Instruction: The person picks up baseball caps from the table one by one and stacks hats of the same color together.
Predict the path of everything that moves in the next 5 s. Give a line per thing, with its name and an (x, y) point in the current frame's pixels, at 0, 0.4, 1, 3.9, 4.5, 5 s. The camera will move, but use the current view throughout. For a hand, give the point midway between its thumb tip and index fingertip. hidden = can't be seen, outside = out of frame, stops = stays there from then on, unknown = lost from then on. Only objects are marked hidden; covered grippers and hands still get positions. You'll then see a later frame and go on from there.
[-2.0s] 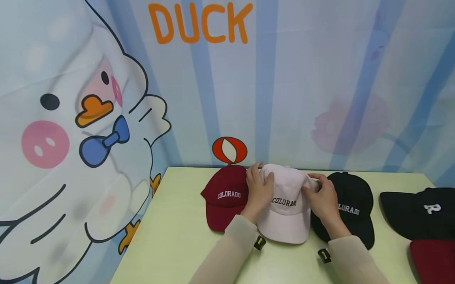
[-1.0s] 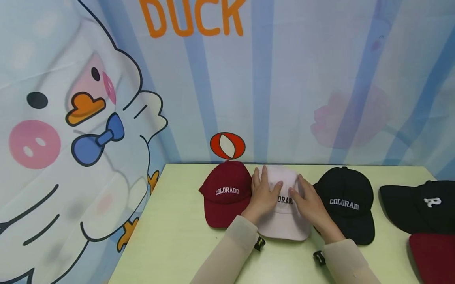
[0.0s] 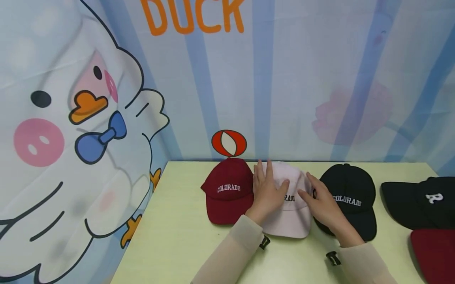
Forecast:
pale pink COLORADO cap: (285, 199) (276, 200) stops
dark red COLORADO cap: (435, 256) (435, 256) (435, 256) hidden hidden (368, 217)
left hand: (274, 167) (299, 172) (337, 197) (400, 242) (361, 229) (311, 203)
right hand: (297, 178) (315, 184) (352, 194) unknown

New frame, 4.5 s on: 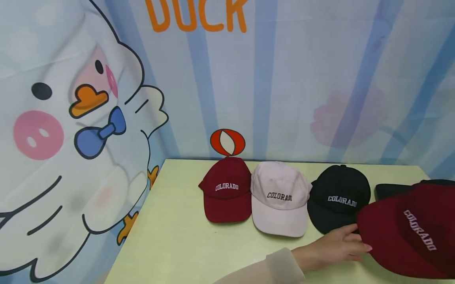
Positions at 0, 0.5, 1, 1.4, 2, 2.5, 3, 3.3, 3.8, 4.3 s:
dark red COLORADO cap: hidden (365, 215) (310, 218) (282, 225) (238, 213) (223, 201) stops
left hand: (356, 228) (308, 203) (279, 172) (263, 184) (221, 171) (207, 163) (211, 164) (210, 166) (227, 174) unknown

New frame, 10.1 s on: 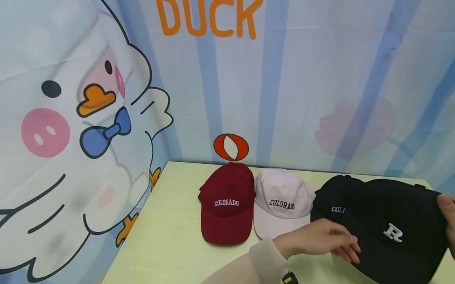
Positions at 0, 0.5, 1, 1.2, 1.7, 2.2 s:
black cap with white R: hidden (365, 235) (357, 234) (357, 232) (354, 225) (356, 224)
left hand: (346, 236) (331, 183) (325, 185) (325, 182) (324, 177) (327, 183)

